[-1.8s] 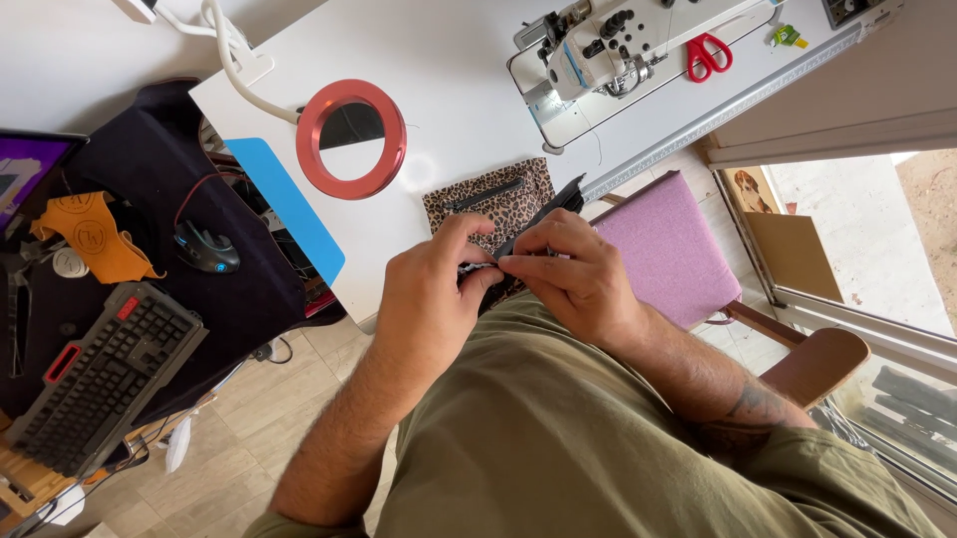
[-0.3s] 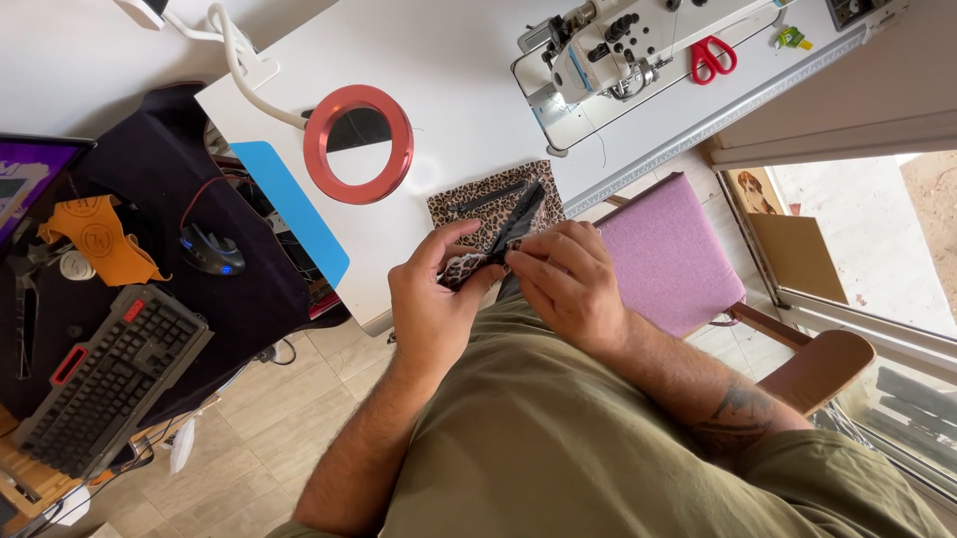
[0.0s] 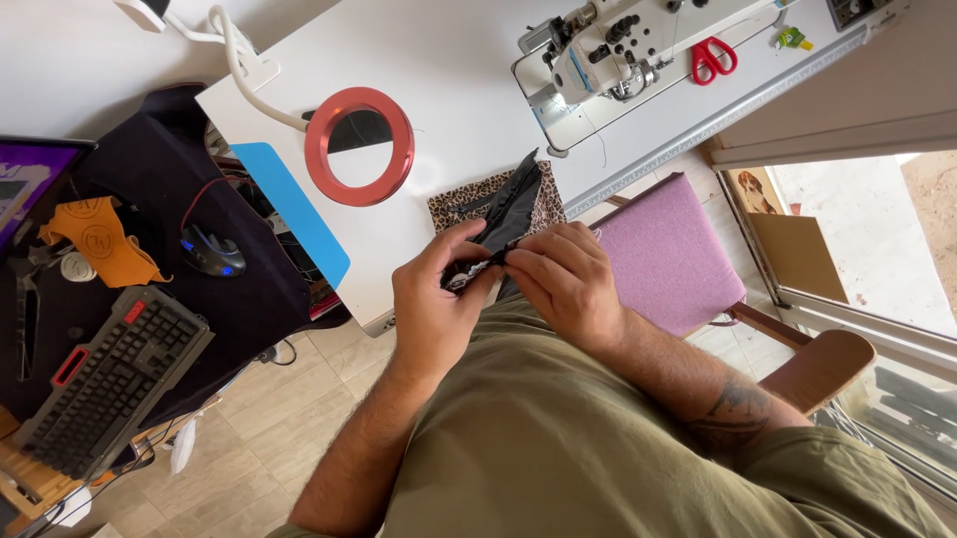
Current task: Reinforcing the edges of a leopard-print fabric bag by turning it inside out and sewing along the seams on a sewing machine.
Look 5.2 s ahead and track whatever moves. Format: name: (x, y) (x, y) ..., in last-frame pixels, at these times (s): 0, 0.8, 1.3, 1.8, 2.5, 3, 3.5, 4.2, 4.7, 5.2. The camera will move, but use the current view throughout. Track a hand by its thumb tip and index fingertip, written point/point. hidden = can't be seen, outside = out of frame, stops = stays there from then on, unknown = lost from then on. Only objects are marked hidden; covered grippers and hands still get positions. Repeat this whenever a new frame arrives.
leopard-print bag panel with round logo and black lining: (505, 220) (503, 199) (508, 208) (492, 274) (492, 246) (485, 276) (483, 269) (453, 249) (489, 253) (498, 214)
left hand: (499, 269)/(483, 219) (505, 264)/(500, 235) (482, 245)/(492, 237) (488, 229)/(486, 201) (507, 251)/(488, 198) (505, 244)/(490, 219) (491, 221)/(479, 199) (458, 210)/(420, 168) (490, 264)/(469, 186) (458, 175)/(456, 160)
right hand: (510, 262)/(509, 259) (515, 252)/(510, 252) (509, 271)/(507, 268) (498, 259)/(502, 259) (514, 230)/(510, 231) (503, 239)/(502, 239) (495, 265)/(501, 272) (480, 311)/(490, 317) (518, 243)/(519, 227) (571, 191)/(566, 194)

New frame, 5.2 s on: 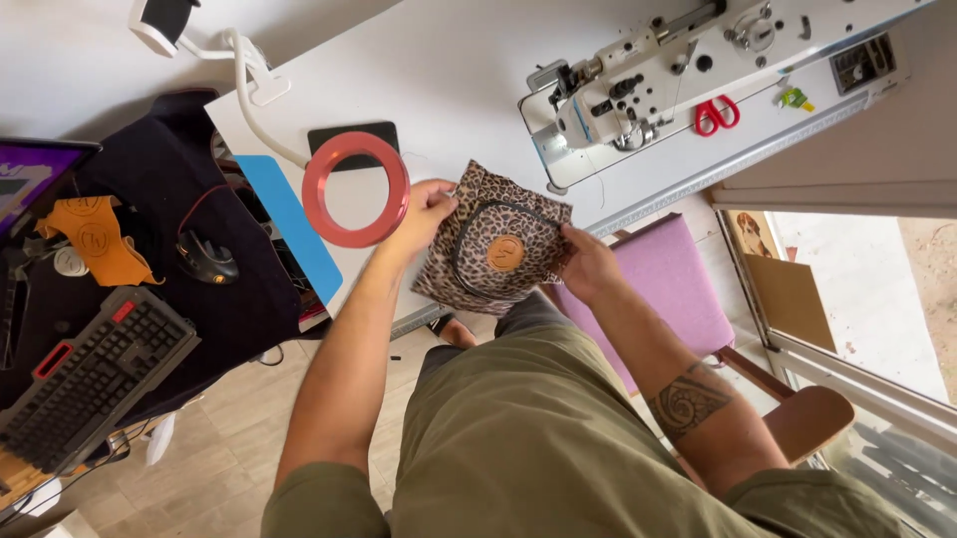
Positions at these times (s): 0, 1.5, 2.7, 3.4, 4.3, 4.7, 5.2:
leopard-print bag panel with round logo and black lining: (493, 242) (466, 152) (465, 160) (454, 315) (487, 258) (477, 207) (460, 210)
left hand: (457, 200)/(456, 185) (429, 234)/(417, 231) (440, 278)/(436, 243) (352, 277)/(417, 254) (438, 259)/(425, 259) (458, 166)/(447, 143) (437, 342)/(438, 329)
right hand: (568, 226)/(562, 229) (549, 194)/(552, 183) (513, 178)/(529, 164) (526, 333)/(526, 341) (536, 228)/(553, 224) (512, 250)/(511, 261) (526, 315)/(525, 302)

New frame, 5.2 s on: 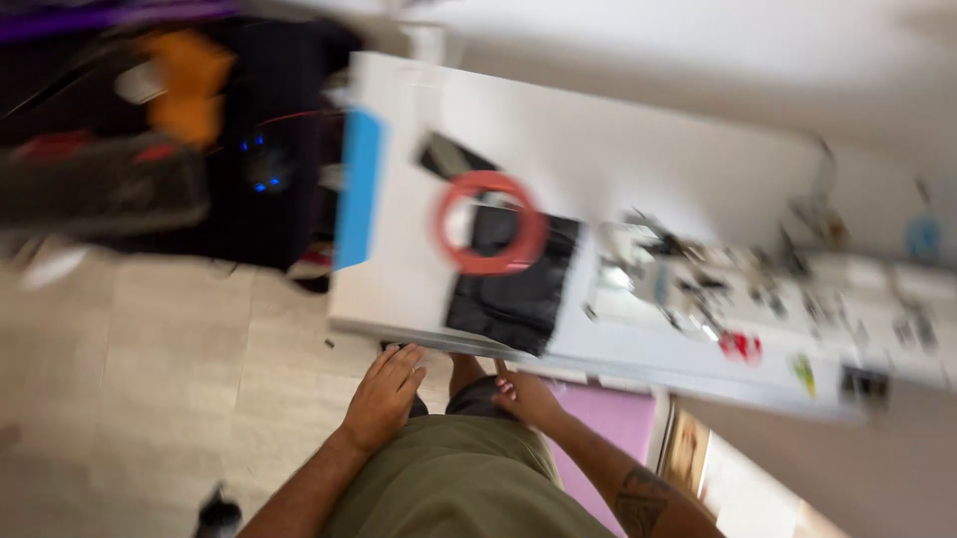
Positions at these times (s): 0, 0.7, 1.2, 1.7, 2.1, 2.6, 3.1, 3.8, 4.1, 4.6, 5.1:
left hand: (417, 379)/(426, 368) outside outside (209, 508)/(208, 511) (107, 522)/(107, 524) outside outside outside outside outside outside
right hand: (494, 399)/(498, 387) (354, 428)/(353, 412) (240, 409)/(240, 400) (22, 359)/(30, 355) outside outside outside outside outside outside outside

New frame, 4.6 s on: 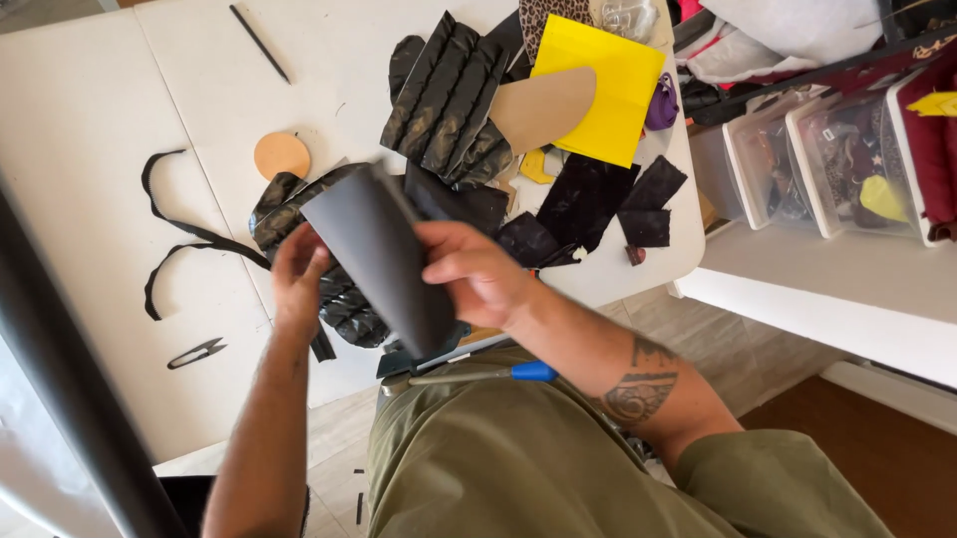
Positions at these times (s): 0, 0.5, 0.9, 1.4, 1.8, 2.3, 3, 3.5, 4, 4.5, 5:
long black fabric piece: (381, 257) (459, 216) (449, 249) (475, 244) (475, 244) (475, 244) (475, 244) (475, 244) (475, 244) hidden hidden
rectangular black quilted panel: (444, 97) (444, 97) (444, 97) (412, 76) (379, 64) (379, 64) (379, 64) (379, 64) (379, 64) hidden hidden
small rounded black quilted piece: (481, 154) (481, 154) (481, 154) (383, 179) (325, 172) (325, 172) hidden hidden hidden hidden hidden
tan cardboard pattern piece: (541, 108) (541, 108) (541, 108) (541, 108) (515, 111) (314, 221) (314, 221) (314, 221) (314, 221) hidden hidden
black lining sheet with grey backing: (456, 202) (456, 202) (456, 202) (456, 202) hidden hidden (399, 203) (384, 217) outside outside outside
left hand: (326, 250)/(308, 224) (372, 212)/(358, 202) (367, 268)/(324, 239) (393, 263)/(347, 204) (363, 299)/(366, 256) (364, 280)/(339, 238) (349, 263)/(307, 223) (338, 241)/(330, 218) outside outside outside
right hand: (424, 292)/(393, 238) (570, 235)/(566, 216) (549, 242)/(556, 228) (390, 256)/(380, 219) (498, 187)/(495, 172) (446, 159)/(440, 133) (458, 200)/(458, 181) (498, 186)/(495, 180) (377, 405)/(338, 387) outside outside

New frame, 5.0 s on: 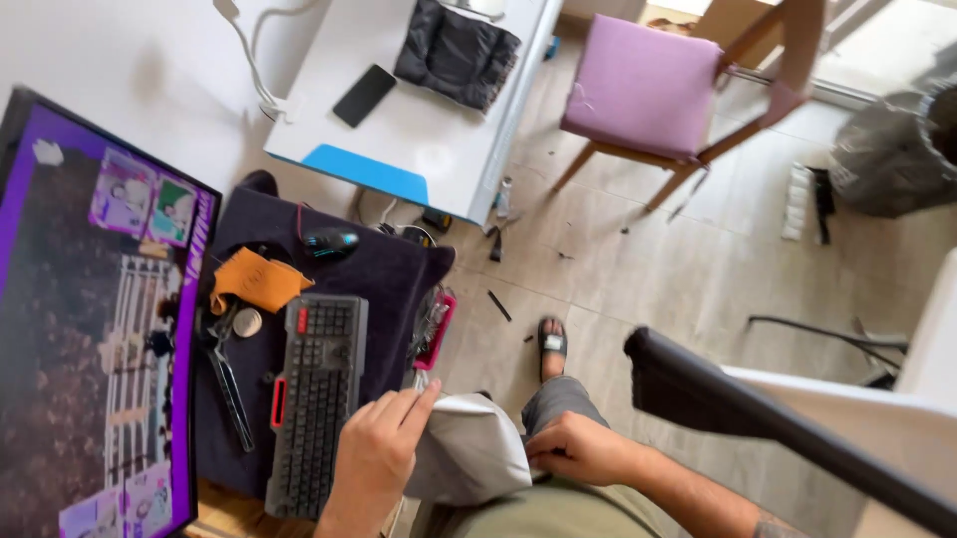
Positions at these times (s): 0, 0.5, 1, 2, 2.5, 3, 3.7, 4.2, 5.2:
leopard-print bag panel with round logo and black lining: (456, 54) (456, 54) (456, 54) (466, 56) (469, 64) (467, 165) (477, 182) (459, 99) (443, 57)
leopard-print bag panel with straight zipper: hidden hidden hidden (422, 127) (427, 126) (409, 255) (415, 272) (393, 187) (436, 137)
black lining sheet with grey backing: (467, 448) (508, 116) outside outside outside outside (459, 53) (476, 61) outside
left hand: (412, 406)/(435, 382) (468, 109)/(466, 109) (601, 9)/(597, 5) (457, 63)/(447, 87) (458, 80)/(456, 92) (458, 181)/(441, 201) (466, 201)/(447, 218) (449, 123)/(423, 135) (436, 84)/(424, 93)
right hand: (532, 461)/(524, 465) (553, 153)/(555, 159) (612, 61)/(607, 57) outside outside outside (504, 50)/(518, 61) (531, 70)/(533, 76) (467, 20)/(457, 6)

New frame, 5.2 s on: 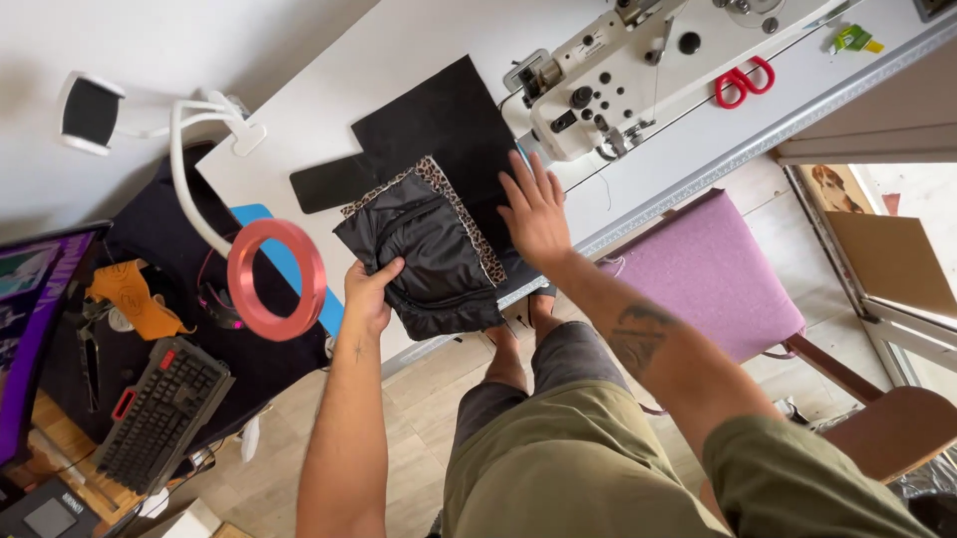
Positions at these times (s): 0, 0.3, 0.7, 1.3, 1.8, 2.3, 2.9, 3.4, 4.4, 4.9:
leopard-print bag panel with round logo and black lining: (419, 254) (461, 206) (459, 206) (460, 215) stops
leopard-print bag panel with straight zipper: (446, 191) (481, 163) (485, 165) hidden hidden hidden (431, 145) stops
wooden chair with pink cushion: (706, 284) (706, 284) (706, 284) (693, 298) (705, 310) (735, 301) hidden hidden hidden hidden
left hand: (405, 257)/(391, 249) (442, 210)/(428, 203) (434, 210)/(412, 207) (438, 329)/(420, 302) (421, 336)/(417, 314) (551, 328)/(548, 342) (653, 286)/(653, 270) (648, 257)/(641, 252) (667, 272)/(669, 260) unknown
right hand: (493, 208)/(501, 172) (556, 251)/(563, 221) (565, 250)/(564, 221) (750, 472)/(833, 516) outside (804, 382)/(818, 356) (711, 181)/(717, 170) (708, 207)/(692, 164) (675, 149)/(681, 138) (643, 205)/(611, 152)

